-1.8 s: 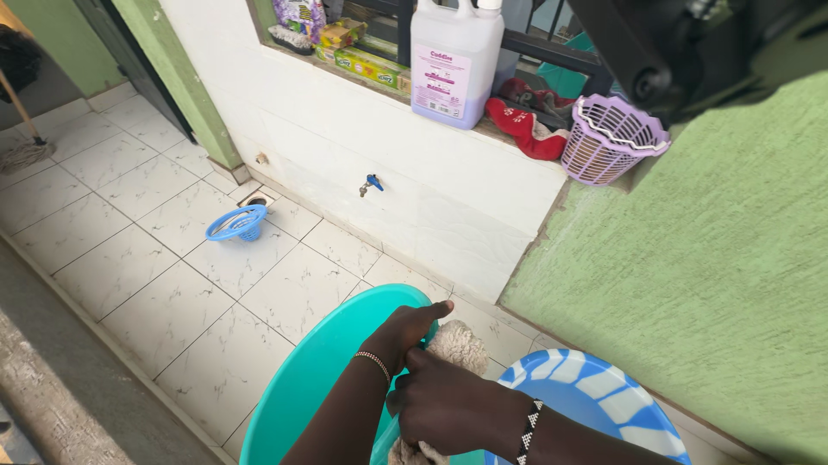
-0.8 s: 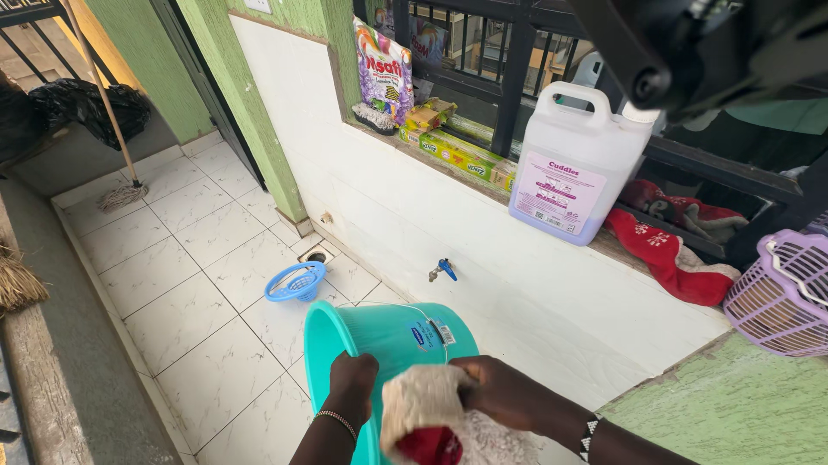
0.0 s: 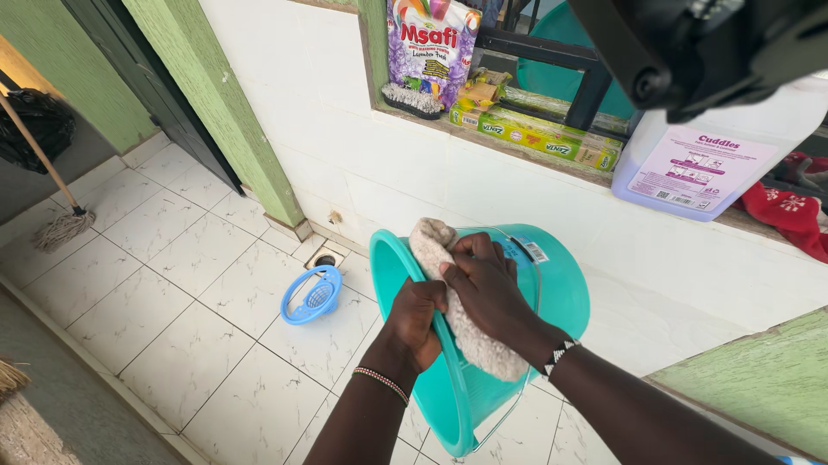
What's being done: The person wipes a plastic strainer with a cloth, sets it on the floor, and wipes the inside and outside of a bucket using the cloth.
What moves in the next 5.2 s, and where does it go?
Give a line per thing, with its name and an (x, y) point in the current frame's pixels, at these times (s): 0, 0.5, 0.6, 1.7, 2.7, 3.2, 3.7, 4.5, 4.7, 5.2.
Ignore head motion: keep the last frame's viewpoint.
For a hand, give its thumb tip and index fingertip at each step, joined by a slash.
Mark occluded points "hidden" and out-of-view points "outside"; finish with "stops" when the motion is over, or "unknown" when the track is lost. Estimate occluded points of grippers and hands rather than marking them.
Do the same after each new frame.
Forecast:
teal plastic bucket: (479, 323) (467, 311) (457, 307) (453, 232) (450, 271) (462, 274) (434, 218) (484, 134) (489, 130) (503, 99)
fluffy beige cloth with red lining: (459, 310) (471, 304) (500, 275) (499, 223) (455, 253) (460, 256) (414, 189) (460, 95) (449, 97) (456, 78)
left hand: (448, 304)/(447, 281) (435, 286)/(425, 275) (437, 287)/(420, 279) (451, 250)/(443, 237) (447, 253)/(442, 252) (450, 256)/(439, 257) (384, 219)/(373, 219) (443, 119)/(423, 119) (442, 110)/(424, 109) (430, 10)/(468, 7)
right hand: (447, 271)/(449, 272) (469, 312)/(472, 283) (495, 251)/(502, 234) (493, 190)/(501, 190) (453, 236)/(462, 235) (461, 241)/(469, 237) (410, 181)/(416, 166) (455, 75)/(466, 59) (441, 69)/(454, 68) (426, 10)/(438, 34)

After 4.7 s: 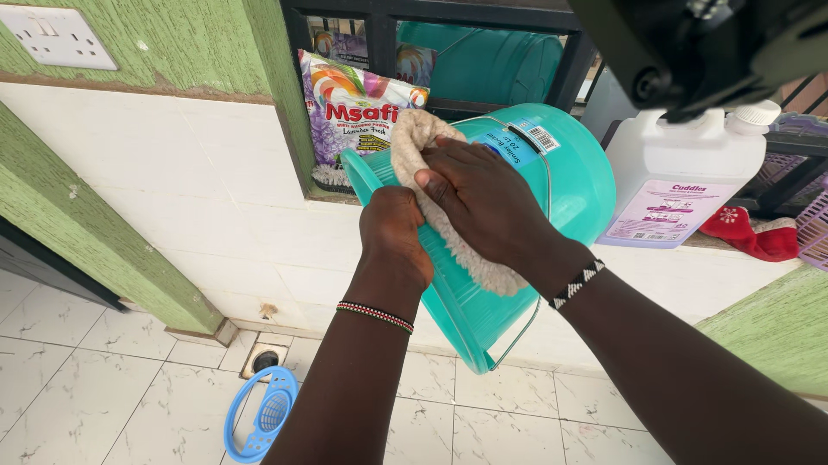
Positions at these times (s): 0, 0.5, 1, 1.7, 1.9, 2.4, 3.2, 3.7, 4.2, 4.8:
teal plastic bucket: (481, 226) (499, 196) (506, 181) (496, 196) (494, 197) (514, 199) (499, 200) (511, 205) (516, 210) (502, 209)
fluffy beige cloth with red lining: (436, 207) (448, 189) (454, 190) (522, 199) (640, 157) (473, 136) (515, 144) (469, 140) (565, 135) (569, 131)
left hand: (414, 210)/(393, 213) (383, 103)/(426, 90) (389, 83)/(412, 99) (381, 110)/(401, 117) (390, 111)/(406, 127) (416, 95)/(438, 104) (421, 139)/(417, 140) (437, 146)/(435, 136) (440, 133)/(439, 139) (400, 127)/(421, 135)
right hand: (423, 180)/(429, 167) (398, 116)/(401, 131) (451, 203)/(455, 174) (540, 174)/(535, 158) (664, 107)/(667, 103) (480, 191)/(479, 162) (499, 126)/(513, 108) (466, 161)/(473, 144) (544, 97)/(551, 118) (552, 89)/(561, 118)

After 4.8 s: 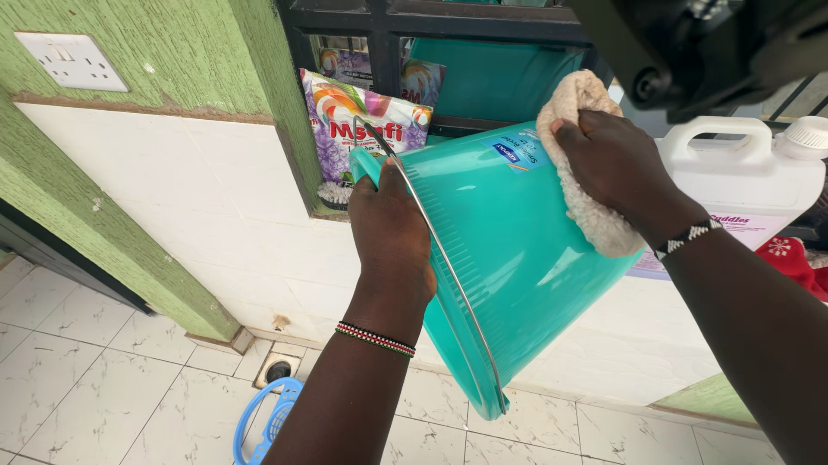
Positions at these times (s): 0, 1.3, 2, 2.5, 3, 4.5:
teal plastic bucket: (498, 252) (499, 239) (482, 239) (485, 260) (493, 243) (474, 238)
fluffy beige cloth with red lining: (580, 165) (614, 182) (571, 191) (538, 151) (583, 159) (583, 189)
left hand: (388, 163)/(414, 170) (402, 138)/(422, 142) (357, 136)/(395, 140) (456, 205)/(443, 193) (438, 189)/(419, 184) (410, 174)/(400, 169)
right hand: (560, 121)/(572, 151) (599, 151)/(598, 136) (548, 162)/(569, 139) (506, 117)/(525, 140) (565, 114)/(581, 110) (570, 161)/(583, 123)

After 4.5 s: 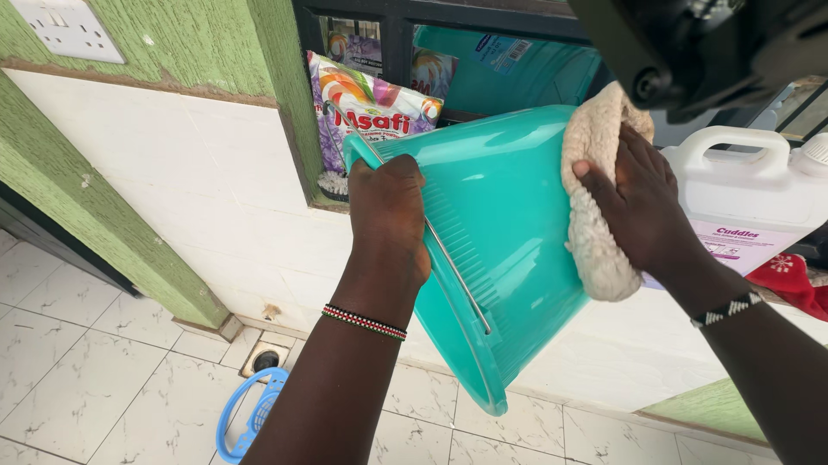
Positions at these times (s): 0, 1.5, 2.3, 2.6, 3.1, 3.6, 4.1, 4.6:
teal plastic bucket: (481, 239) (501, 244) (500, 246) (509, 243) (504, 243) (491, 258) (503, 246) (509, 267)
fluffy beige cloth with red lining: (595, 194) (458, 225) (602, 218) (597, 161) (454, 230) (531, 182) (482, 310) (450, 212)
left hand: (418, 169)/(407, 163) (389, 150)/(397, 152) (415, 141)/(415, 136) (419, 145)/(421, 139) (390, 162)/(391, 141) (391, 165)/(392, 149) (379, 182)/(357, 154) (387, 171)/(404, 148)
right hand: (585, 164)/(598, 125) (441, 218)/(435, 194) (584, 188)/(589, 188) (583, 121)/(588, 135) (457, 233)/(448, 199) (520, 171)/(517, 159) (533, 370)/(492, 337) (398, 172)/(409, 176)

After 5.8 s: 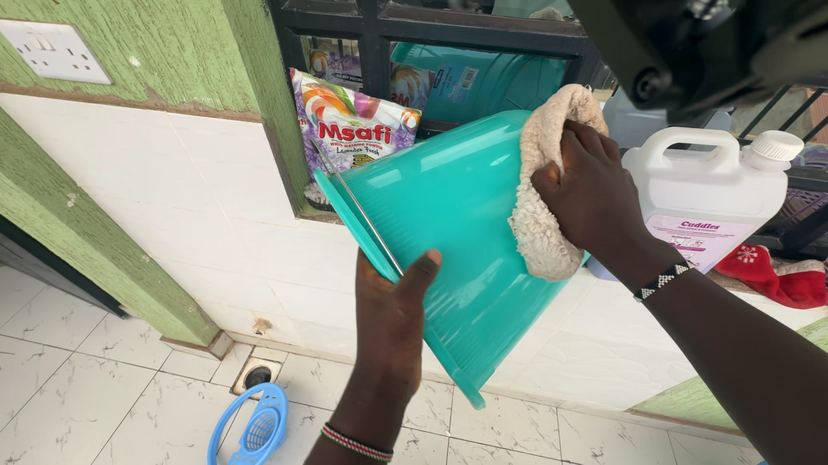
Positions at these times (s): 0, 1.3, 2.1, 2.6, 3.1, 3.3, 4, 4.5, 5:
teal plastic bucket: (459, 239) (469, 282) (459, 273) (436, 266) (433, 272) (433, 275) (429, 270) (447, 278) (447, 264)
fluffy beige cloth with red lining: (546, 183) (458, 204) (470, 168) (564, 232) (473, 277) (537, 253) (467, 287) (537, 201) (477, 295)
left hand: (431, 245)/(407, 207) (390, 157)/(406, 157) (379, 140)/(395, 160) (384, 149)/(391, 167) (397, 160)/(412, 183) (407, 165)/(414, 189) (386, 174)/(401, 191) (392, 164)/(402, 191) (355, 158)/(392, 180)
right hand: (544, 173)/(557, 135) (451, 186)/(450, 181) (476, 144)/(455, 125) (561, 227)/(562, 187) (461, 258)/(452, 205) (515, 202)/(516, 176) (455, 274)/(454, 221) (503, 154)/(505, 147) (487, 331)/(471, 287)

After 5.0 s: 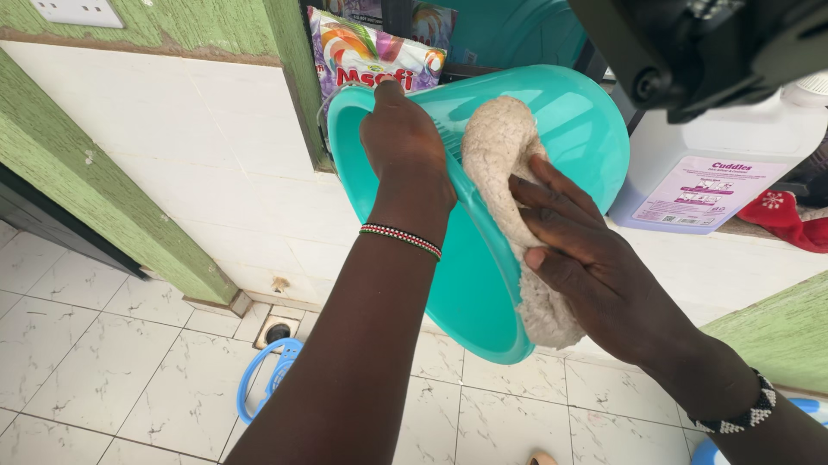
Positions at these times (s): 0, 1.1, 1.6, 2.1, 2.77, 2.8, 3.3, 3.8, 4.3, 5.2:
teal plastic bucket: (479, 200) (486, 193) (474, 193) (489, 197) (485, 208) (484, 207) (485, 196) (482, 205) (478, 205) (491, 213)
fluffy beige cloth with red lining: (515, 220) (631, 182) (607, 156) (527, 196) (610, 156) (606, 145) (512, 187) (525, 156) (595, 163) (582, 147)
left hand: (388, 91)/(423, 116) (378, 66)/(404, 87) (387, 61)/(415, 85) (395, 73)/(419, 97) (445, 77)/(431, 98) (453, 78)/(435, 96) (395, 88)/(406, 113) (418, 90)/(407, 128) (439, 73)/(432, 116) (428, 82)/(427, 114)
right hand: (526, 251)/(508, 214) (628, 165)/(625, 126) (604, 94)/(603, 69) (523, 197)/(515, 146) (580, 91)/(612, 82) (570, 86)/(603, 72) (503, 217)/(510, 178) (499, 151)/(510, 123) (631, 51)/(586, 53) (521, 107)/(541, 100)

